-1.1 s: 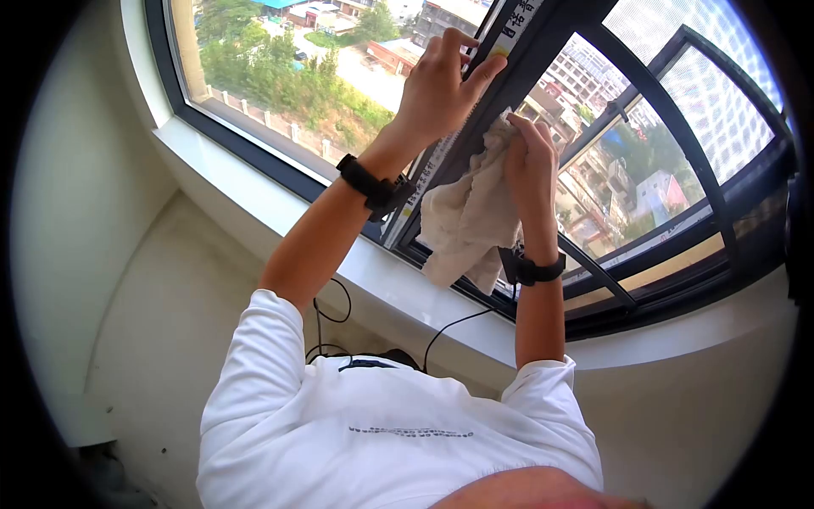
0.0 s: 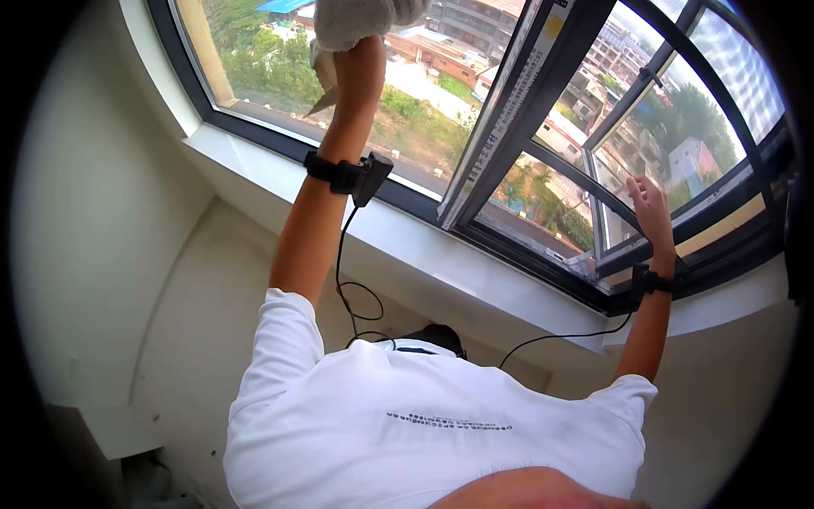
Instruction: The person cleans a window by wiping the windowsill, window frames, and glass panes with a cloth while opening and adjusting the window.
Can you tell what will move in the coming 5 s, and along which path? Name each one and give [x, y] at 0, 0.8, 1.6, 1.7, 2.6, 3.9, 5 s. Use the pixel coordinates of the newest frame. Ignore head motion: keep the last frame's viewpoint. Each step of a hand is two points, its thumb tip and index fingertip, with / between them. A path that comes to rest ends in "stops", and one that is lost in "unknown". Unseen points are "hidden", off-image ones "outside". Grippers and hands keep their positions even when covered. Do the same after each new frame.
beige cleaning cloth: [356, 23] [420, 126] outside [264, 37] [454, 38] [240, 49] outside
left hand: [372, 20]/[369, 11] [437, 147]/[454, 122] outside [289, 10]/[278, 16] [479, 51]/[453, 38] [216, 25]/[219, 21] [319, 10]/outside
right hand: [629, 179]/[630, 184] [623, 195]/[621, 206] [625, 198]/[621, 201] [625, 193]/[622, 200] [630, 191]/[628, 188] [556, 73]/[614, 102] [551, 66]/[602, 84]

